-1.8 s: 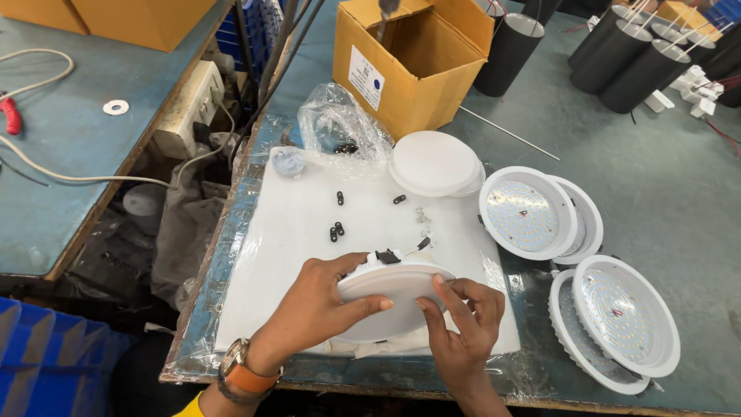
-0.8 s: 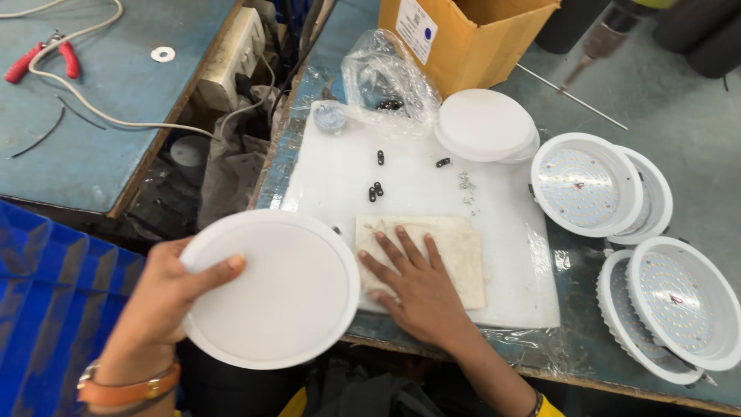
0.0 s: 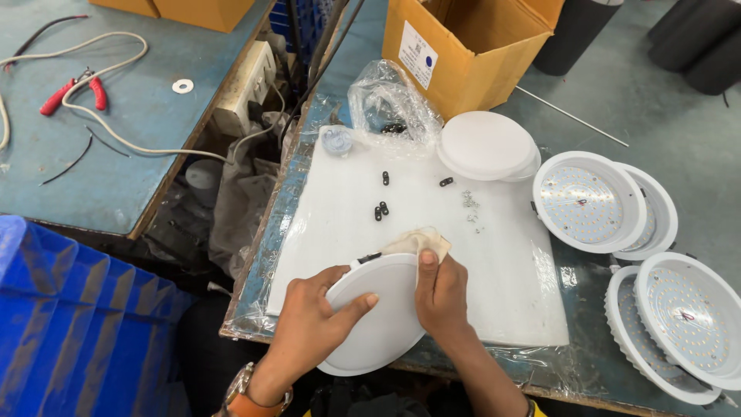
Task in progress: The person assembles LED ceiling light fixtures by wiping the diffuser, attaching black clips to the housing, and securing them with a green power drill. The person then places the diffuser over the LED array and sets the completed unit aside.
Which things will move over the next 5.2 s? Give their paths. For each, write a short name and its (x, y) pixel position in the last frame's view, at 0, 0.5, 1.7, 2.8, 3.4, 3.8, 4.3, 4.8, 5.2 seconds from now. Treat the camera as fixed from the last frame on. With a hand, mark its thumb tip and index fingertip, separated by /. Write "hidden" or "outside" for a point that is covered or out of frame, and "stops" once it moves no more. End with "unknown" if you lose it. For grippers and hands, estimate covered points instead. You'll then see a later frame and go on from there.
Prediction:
round white light fixture with diffuser: (370, 314) outside outside outside outside outside outside outside outside
beige wiping cloth: (419, 243) outside outside stops
left hand: (371, 288)/(358, 264) outside outside outside outside outside outside outside outside
right hand: (422, 244)/(412, 259) outside outside outside outside (640, 369)/(635, 351) (608, 350)/(595, 333) outside outside

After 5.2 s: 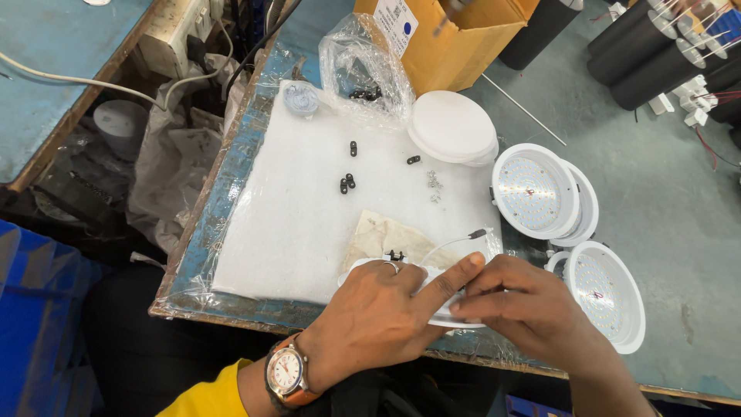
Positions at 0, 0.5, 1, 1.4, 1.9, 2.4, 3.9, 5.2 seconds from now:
round white light fixture with diffuser: (423, 294) (419, 281) (421, 269) (404, 255) (279, 190) (419, 273) (429, 259) (389, 269)
beige wiping cloth: (396, 242) (396, 242) (396, 242) (430, 287) (399, 265) (398, 234) stops
green power drill: hidden hidden hidden hidden hidden hidden (652, 4) (624, 283)
left hand: (446, 328)/(474, 252) (418, 304)/(418, 224) (419, 292)/(400, 204) (398, 266)/(367, 196) (258, 170)/(195, 102) (426, 309)/(462, 253) (441, 285)/(454, 225) (448, 294)/(475, 233)
right hand: (477, 317)/(467, 310) (595, 291)/(555, 228) (405, 359)/(430, 273) (462, 295)/(501, 241) (366, 300)/(378, 241) (416, 246)/(431, 205) outside (735, 320)/outside

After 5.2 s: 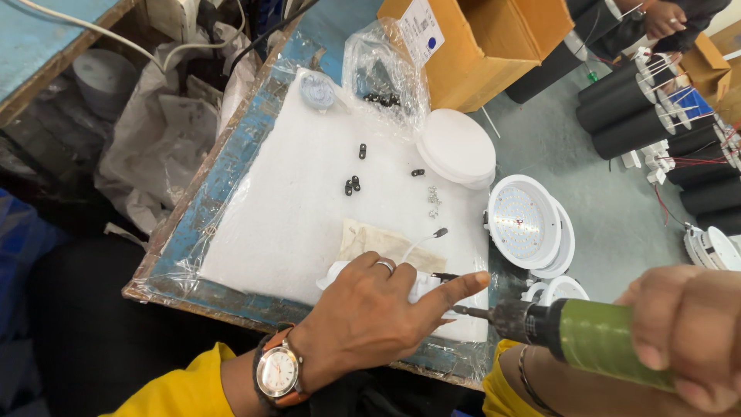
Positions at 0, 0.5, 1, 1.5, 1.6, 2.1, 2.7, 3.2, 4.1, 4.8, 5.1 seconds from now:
round white light fixture with diffuser: (394, 290) (368, 264) (411, 308) (408, 313) (410, 315) (405, 312) (424, 316) (428, 315) (428, 311) (422, 302) (415, 299)
green power drill: (614, 338) (693, 185) (704, 138) (715, 87) (718, 76) (718, 76) (718, 76) (718, 76) (718, 76) (666, 375) (647, 355)
left hand: (446, 321)/(482, 269) (376, 286)/(357, 229) (416, 336)/(420, 267) (429, 352)/(451, 263) (415, 351)/(453, 271) (414, 357)/(441, 278) (418, 342)/(452, 270) (419, 342)/(461, 273) (432, 339)/(469, 270) (450, 337)/(484, 267) (450, 334)/(489, 267)
right hand: (693, 380)/(725, 386) (608, 277)/(658, 226) (415, 314)/(445, 279) (449, 338)/(450, 309) (465, 309)/(451, 306) (433, 181)/(432, 176) (457, 222)/(455, 218) (449, 330)/(447, 326) outside/(738, 57) outside/(734, 372) outside/(727, 373)

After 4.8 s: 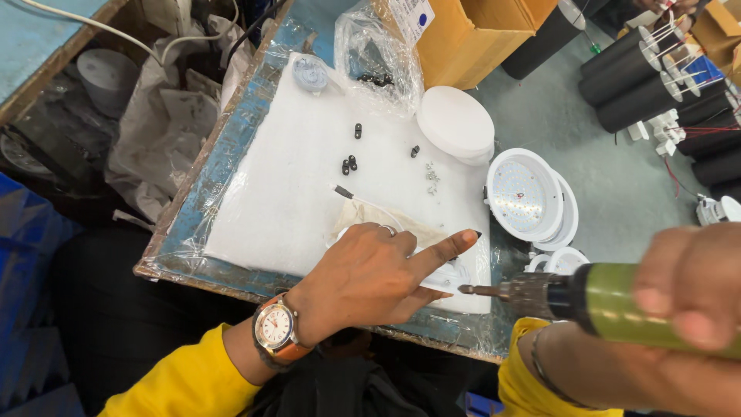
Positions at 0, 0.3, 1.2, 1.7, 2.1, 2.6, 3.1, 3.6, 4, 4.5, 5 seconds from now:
round white light fixture with diffuser: (411, 266) (404, 264) (403, 251) (375, 304) (390, 304) (384, 253) (389, 245) stops
green power drill: (637, 303) (621, 288) (599, 295) (605, 245) (632, 157) stops
left hand: (440, 300)/(471, 228) (441, 297)/(475, 227) (449, 289)/(475, 217) (366, 327)/(402, 295) (372, 337)/(388, 331) (359, 296)/(363, 238) (378, 289)/(382, 238) (380, 288)/(386, 242) (382, 303)/(384, 228) (385, 316)/(401, 262) (382, 316)/(400, 264)
right hand: outside/(719, 310) (740, 363)/(713, 312) (693, 349)/(692, 335) (660, 227)/(636, 241) (520, 240)/(508, 196) (430, 263)/(437, 250) (398, 233)/(401, 232) (394, 238)/(400, 237) (395, 241)/(401, 236) (428, 262)/(416, 257) (364, 164)/(356, 157)

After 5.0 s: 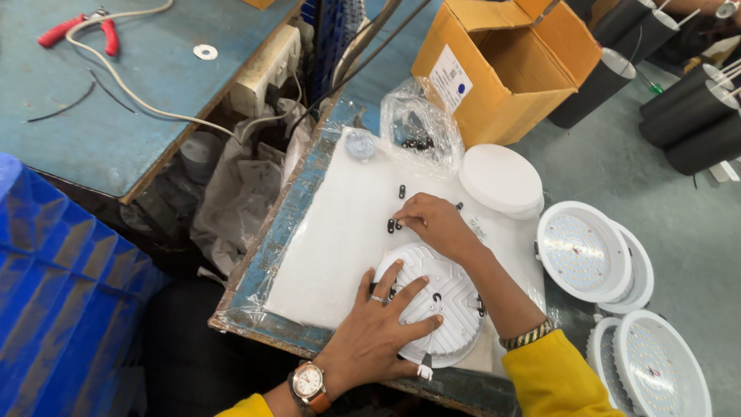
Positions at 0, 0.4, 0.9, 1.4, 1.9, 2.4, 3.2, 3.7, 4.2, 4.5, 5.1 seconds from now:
green power drill: (687, 220) (687, 220) (687, 220) hidden hidden hidden (624, 252) (612, 285) (609, 290) (612, 293) (613, 298)
small black plastic clip: (397, 222) (443, 282) (434, 302) (432, 307) stops
left hand: (420, 380)/(438, 325) (417, 385)/(438, 328) (424, 386)/(432, 325) (402, 327)/(421, 302) (431, 315)/(432, 313) (427, 310)/(427, 308) (428, 309)/(426, 307) (424, 311)/(424, 311) (428, 315)/(428, 312) (442, 337)/(426, 310) (443, 336)/(430, 303)
right hand: (403, 222)/(396, 215) (454, 287)/(452, 277) (445, 316)/(439, 305) (445, 318)/(437, 308) (453, 316)/(446, 305) unknown

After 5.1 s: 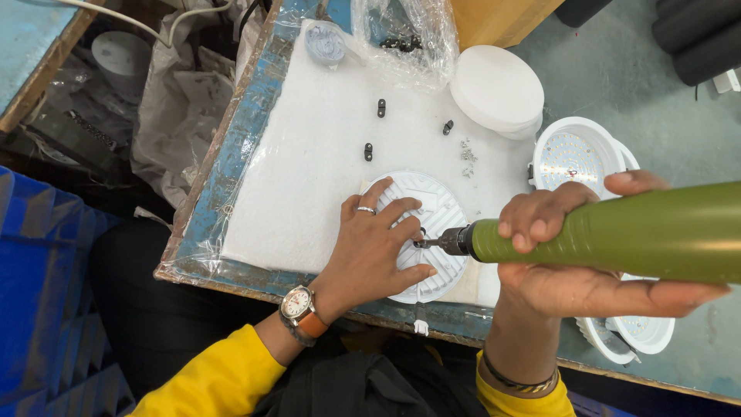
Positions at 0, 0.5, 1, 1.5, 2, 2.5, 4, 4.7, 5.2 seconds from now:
green power drill: (619, 232) (611, 214) (601, 230) (646, 204) (629, 206) (639, 194) hidden (633, 25) hidden
white housing with exposed LED array: (578, 160) (578, 160) (578, 160) (578, 160) (578, 160) (578, 160) (595, 170) (414, 186) (420, 187)
white diffuser disc: (498, 87) (498, 87) (498, 87) (498, 87) (498, 87) (498, 87) (498, 87) (491, 86) (529, 104)
left hand: (426, 272)/(414, 239) (427, 272)/(424, 224) (425, 278)/(428, 221) (423, 268)/(414, 216) (423, 270)/(412, 220) (388, 302)/(409, 271) (68, 101)/(43, 91) (371, 180)/(380, 176) (385, 184)/(393, 178)
right hand: (719, 319)/(603, 203) (724, 276)/(572, 193) (722, 284)/(570, 208) outside/(587, 188) (719, 267)/(571, 196) (682, 260)/(568, 179) (650, 154)/(665, 154) (500, 72)/(559, 47) (550, 110)/(587, 93)

